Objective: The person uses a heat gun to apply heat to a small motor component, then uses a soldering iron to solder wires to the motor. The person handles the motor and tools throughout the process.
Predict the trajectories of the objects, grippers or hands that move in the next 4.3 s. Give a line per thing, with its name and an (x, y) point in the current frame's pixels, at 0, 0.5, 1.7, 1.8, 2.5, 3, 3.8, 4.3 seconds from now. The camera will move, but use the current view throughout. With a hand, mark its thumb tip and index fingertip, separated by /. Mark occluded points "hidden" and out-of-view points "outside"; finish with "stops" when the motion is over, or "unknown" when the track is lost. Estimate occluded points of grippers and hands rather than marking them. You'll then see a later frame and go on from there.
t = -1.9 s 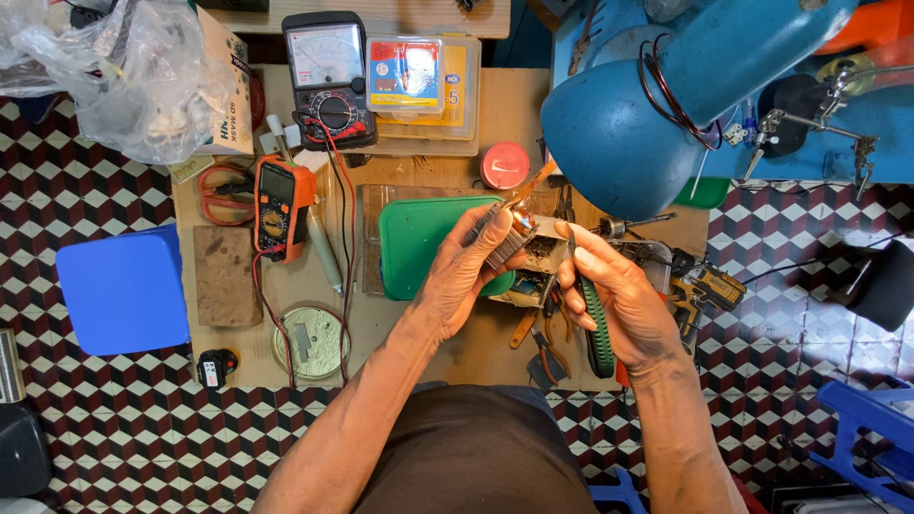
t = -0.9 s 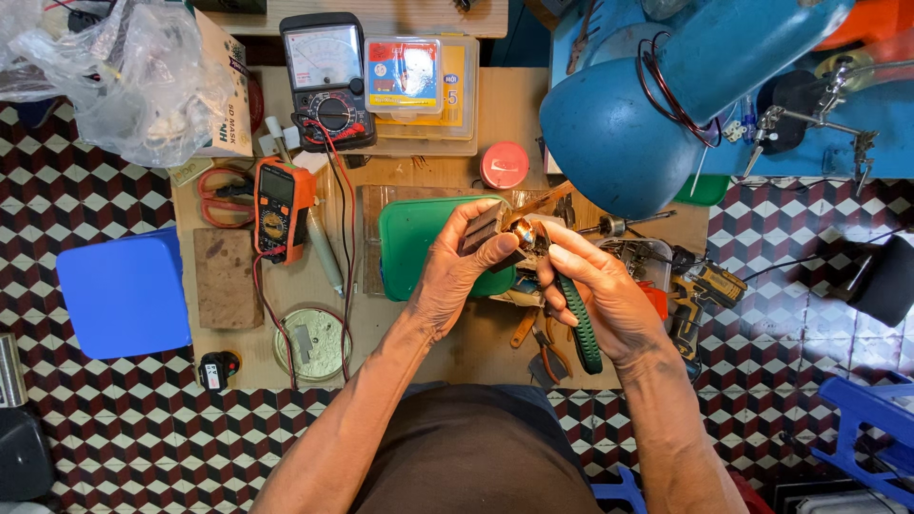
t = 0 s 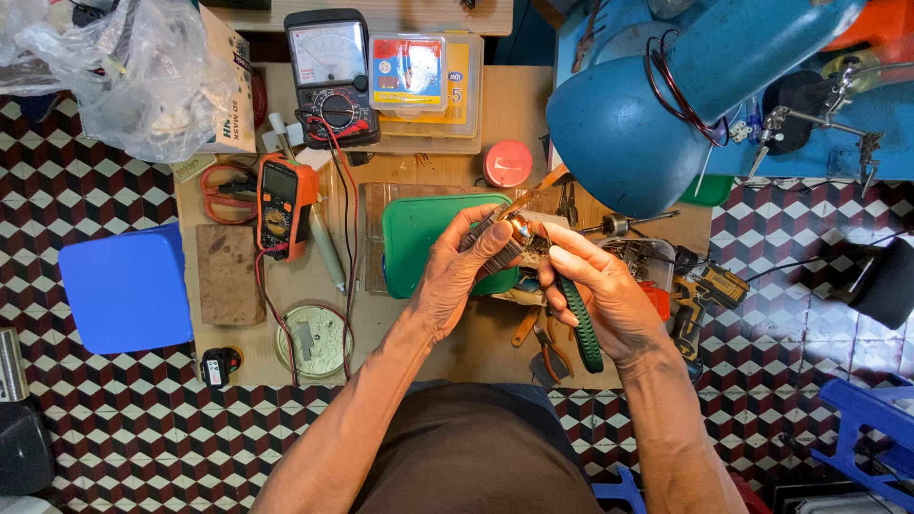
small motor component with copper coil: (501, 241) (500, 239) (499, 242) (499, 242) (498, 237) (493, 238) (447, 248) (461, 234)
green-handled hand tool: (580, 316) (583, 317) (580, 316) (579, 316) (587, 324) (578, 326) (631, 409) (545, 323)
left hand: (498, 231)/(506, 213) (480, 215)/(507, 217) (495, 229)/(503, 216) (496, 229)/(503, 217) (525, 269)/(505, 214) (521, 272)/(501, 216) (466, 270)/(452, 238) (479, 273)/(456, 229)
right hand: (559, 250)/(535, 223) (564, 253)/(543, 220) (561, 249)/(533, 221) (564, 249)/(534, 222) (573, 258)/(540, 234) (560, 256)/(536, 231) (662, 363)/(639, 339) (556, 339)/(579, 317)

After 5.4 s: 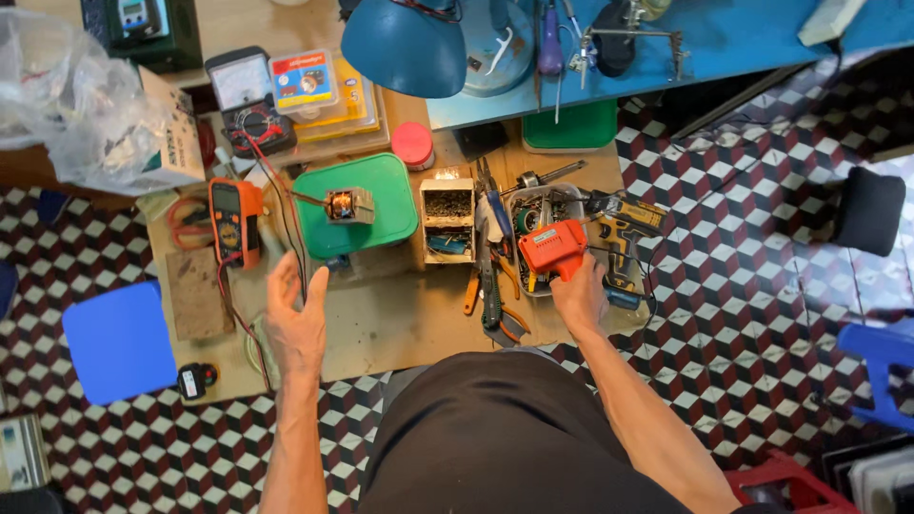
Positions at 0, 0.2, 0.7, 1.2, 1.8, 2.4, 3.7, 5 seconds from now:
orange soldering gun: (553, 247) (547, 252) (480, 241) (470, 214) (476, 205) (470, 212) (473, 242) (419, 263)
blue solder wire spool: (338, 263) (338, 263) (338, 263) (338, 263) (342, 246) (368, 327) (372, 337) (375, 384)
left hand: (325, 273)/(297, 253) (308, 338)/(313, 327) (331, 305)/(319, 296) (341, 311)/(315, 302) (330, 248)/(317, 232) (317, 308)/(346, 300) (310, 305)/(349, 291) (348, 345)/(373, 331)
right hand: (556, 280)/(585, 255) (555, 284)/(573, 262) (469, 266)/(478, 254) (463, 245)/(472, 240) (462, 237)/(478, 235) (457, 244)/(465, 242) (447, 271)/(456, 261) (372, 291)/(390, 254)

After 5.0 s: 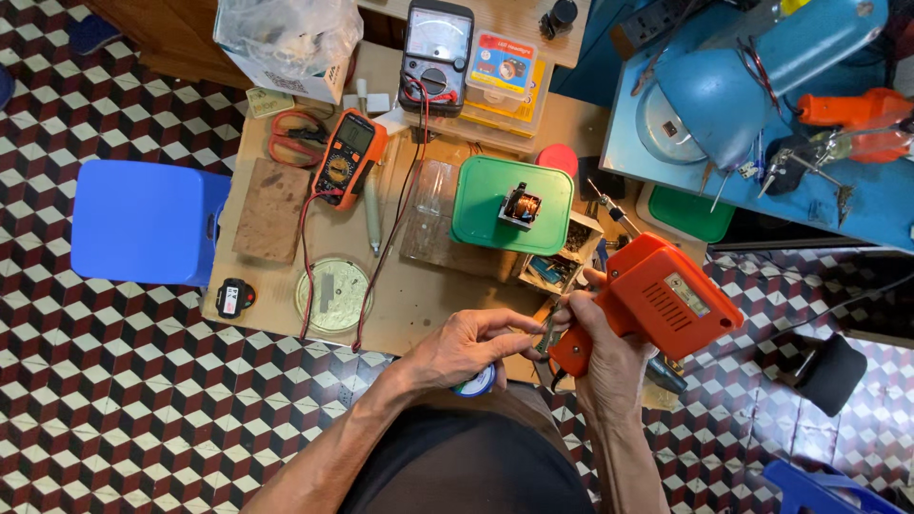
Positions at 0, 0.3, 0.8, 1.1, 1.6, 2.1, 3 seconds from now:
orange soldering gun: (660, 297) (664, 291) (650, 296) (656, 299) (669, 302) (663, 307) (656, 273)
blue solder wire spool: (476, 380) (464, 347) (500, 277) (508, 270) (474, 237) (464, 227) (466, 315)
left hand: (524, 340)/(541, 334) (480, 288)/(493, 293) (527, 242)/(487, 207) (531, 231)/(490, 204) (516, 197)/(513, 198) (505, 180)/(498, 177) (513, 264)/(522, 269)
right hand: (578, 300)/(591, 272) (586, 286)/(598, 265) (579, 294)/(596, 276) (589, 292)/(603, 276) (601, 298)/(616, 279) (599, 300)/(607, 285) (582, 270)/(589, 250)

